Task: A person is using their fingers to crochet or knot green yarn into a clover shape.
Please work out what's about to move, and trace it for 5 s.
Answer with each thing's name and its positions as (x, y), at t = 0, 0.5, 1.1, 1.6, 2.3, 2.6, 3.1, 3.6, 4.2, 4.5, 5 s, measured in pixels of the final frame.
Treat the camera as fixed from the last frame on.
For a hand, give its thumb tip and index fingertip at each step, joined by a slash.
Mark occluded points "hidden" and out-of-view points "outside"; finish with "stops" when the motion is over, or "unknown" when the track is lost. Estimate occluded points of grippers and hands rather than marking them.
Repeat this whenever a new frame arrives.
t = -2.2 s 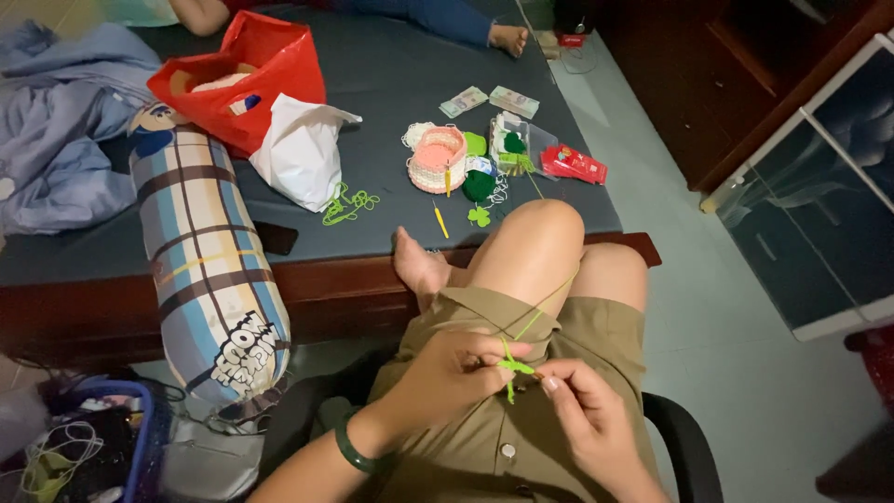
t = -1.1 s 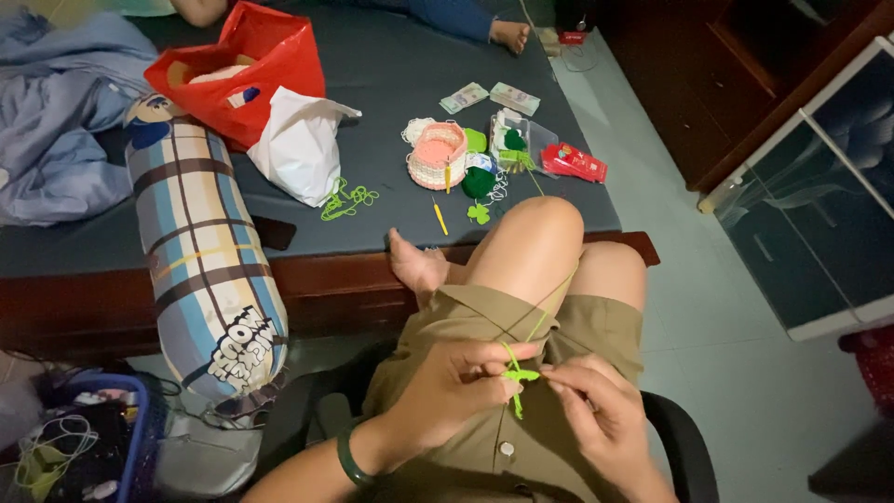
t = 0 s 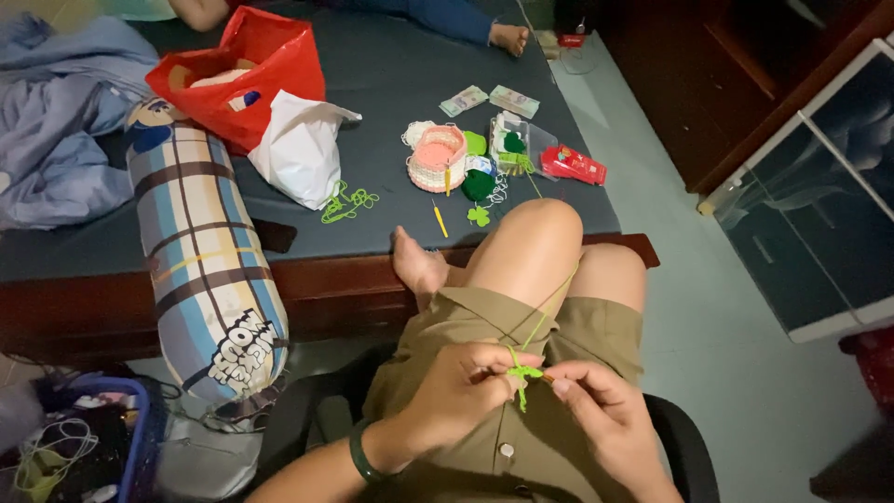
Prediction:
left hand: (513, 384)/(508, 397) (519, 369)/(537, 345) (526, 371)/(531, 364) (525, 374)/(532, 376) (531, 371)/(539, 344) (524, 372)/(534, 371) (519, 385)/(536, 337) (514, 371)/(542, 346) (515, 366)/(526, 370) (511, 367)/(526, 319) (508, 364)/(507, 375)
right hand: (559, 383)/(545, 384) (560, 384)/(545, 377) (560, 385)/(542, 373) (554, 388)/(538, 375) (555, 378)/(547, 357) (551, 384)/(530, 355) (554, 382)/(534, 360) (541, 384)/(524, 368) (541, 383)/(545, 358) stops

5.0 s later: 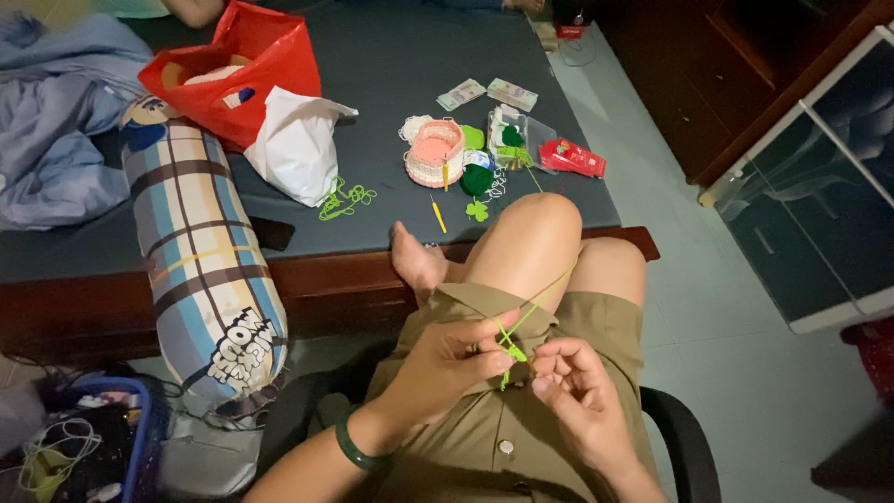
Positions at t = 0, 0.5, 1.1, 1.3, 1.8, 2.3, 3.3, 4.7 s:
left hand: (506, 360)/(506, 372) (509, 359)/(485, 380) (524, 370)/(518, 379) (530, 367)/(540, 373) (521, 368)/(509, 383) (514, 362)/(496, 387) (508, 364)/(467, 387) (502, 362)/(481, 384)
right hand: (536, 382)/(538, 356) (534, 382)/(527, 365) (538, 381)/(532, 361) (543, 378)/(531, 363) (540, 379)/(542, 358) (542, 381)/(547, 364) (554, 388)/(556, 399) (549, 393)/(535, 387)

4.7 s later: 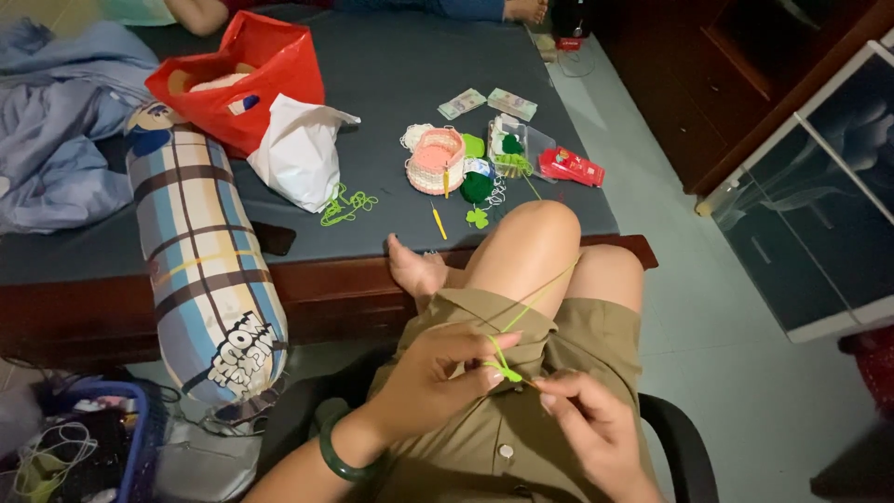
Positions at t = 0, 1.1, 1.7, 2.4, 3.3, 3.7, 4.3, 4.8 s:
green crocheted yarn clover: (508, 373) (527, 367) (524, 376) (521, 384) (529, 372) (529, 371) (527, 359) (518, 363)
thin orange crochet hook: (535, 387) (549, 376) (552, 379) (552, 384) (553, 380) (550, 375) (548, 364) (537, 370)
left hand: (504, 367)/(483, 388) (524, 371)/(491, 389) (518, 389)/(506, 408) (518, 393)/(495, 412) (526, 386)/(507, 411) (528, 384)/(496, 404) (500, 368)/(521, 336) (512, 368)/(526, 333)
right hand: (549, 398)/(535, 393) (559, 385)/(550, 375) (564, 386)/(556, 376) (576, 392)/(561, 383) (565, 383)/(553, 380) (560, 384)/(548, 360) (560, 374)/(541, 355) (541, 376)/(525, 358)

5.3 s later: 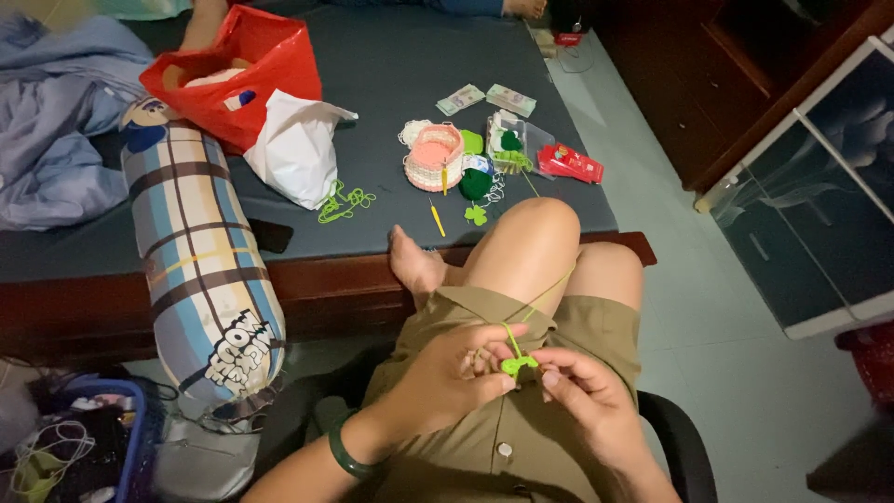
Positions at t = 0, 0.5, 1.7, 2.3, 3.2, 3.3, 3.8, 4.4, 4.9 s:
green crocheted yarn clover: (517, 365) (560, 339) (561, 349) (549, 368) (545, 355) (543, 354) (538, 361) (537, 370) (534, 371)
thin orange crochet hook: (541, 370) hidden hidden hidden (555, 374) (557, 375) stops
left hand: (509, 382)/(527, 330) (473, 339)/(473, 329) (513, 284)/(524, 279) (514, 336)/(561, 352) (538, 362)/(553, 338) (536, 359)/(542, 315) (529, 369)/(539, 318) (527, 374)/(546, 324) (522, 380)/(518, 396)
right hand: (549, 378)/(532, 358) (587, 353)/(574, 330) (591, 363)/(576, 342) (578, 384)/(560, 364) (560, 384)/(559, 357) (560, 386)/(562, 360) (563, 390)/(568, 370) (565, 391)/(553, 373) (564, 390)/(553, 377)

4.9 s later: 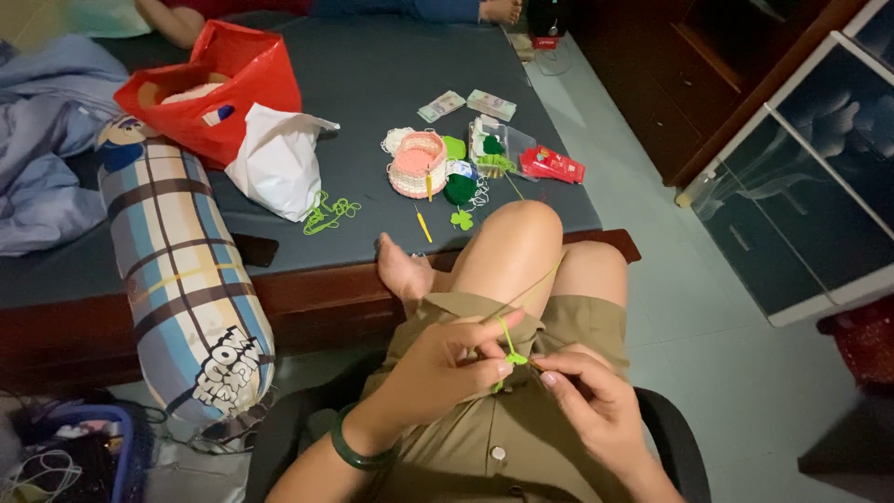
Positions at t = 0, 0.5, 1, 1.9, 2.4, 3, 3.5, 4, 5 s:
left hand: (503, 367)/(501, 383) (499, 375)/(487, 394) (493, 373)/(483, 391) (492, 370)/(492, 386) (503, 366)/(495, 382) (507, 370)/(530, 355) (513, 373)/(527, 373) (510, 370)/(518, 383) (511, 374)/(535, 339)
right hand: (546, 376)/(535, 364) (551, 381)/(534, 369) (563, 385)/(537, 375) (559, 382)/(540, 375) (568, 380)/(547, 367) (563, 380)/(543, 367) (561, 384)/(544, 372) (561, 386)/(544, 377) (568, 383)/(548, 374)

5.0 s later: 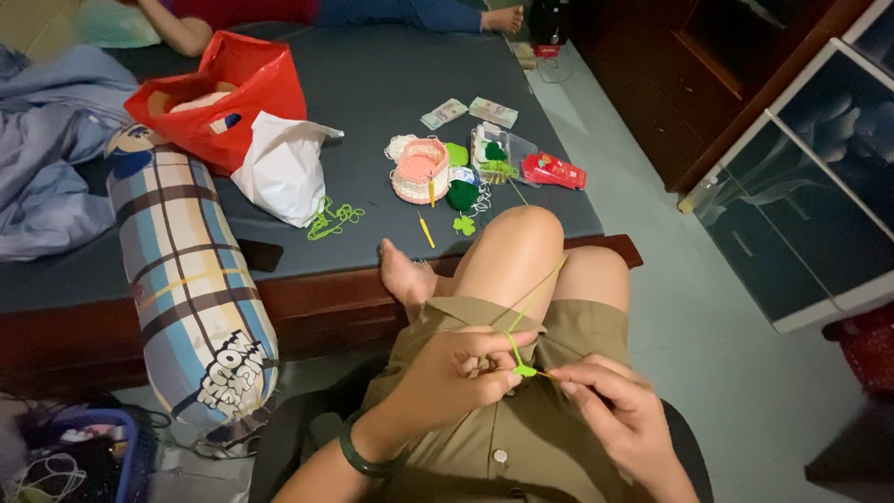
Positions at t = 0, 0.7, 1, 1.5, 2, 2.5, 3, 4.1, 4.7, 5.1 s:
green crocheted yarn clover: (525, 370) (525, 371) (526, 368) (525, 361) (523, 360) (530, 353) (532, 359) (531, 363) (532, 376) (529, 383)
left hand: (512, 377)/(536, 342) (507, 373)/(517, 383) (514, 371)/(536, 342) (520, 366)/(536, 350) (517, 357)/(512, 376) (517, 350)/(523, 353) (521, 357)/(509, 375) (529, 366)/(520, 384) (524, 386)/(538, 373) (518, 384)/(539, 365)
right hand: (569, 385)/(549, 377) (572, 385)/(552, 377) (564, 383)/(548, 378) (552, 381)/(541, 361) (550, 381)/(532, 355) (556, 376)/(538, 354) (554, 377)/(540, 357) (557, 377)/(541, 366) (573, 386)/(549, 375) (578, 393)/(549, 382)

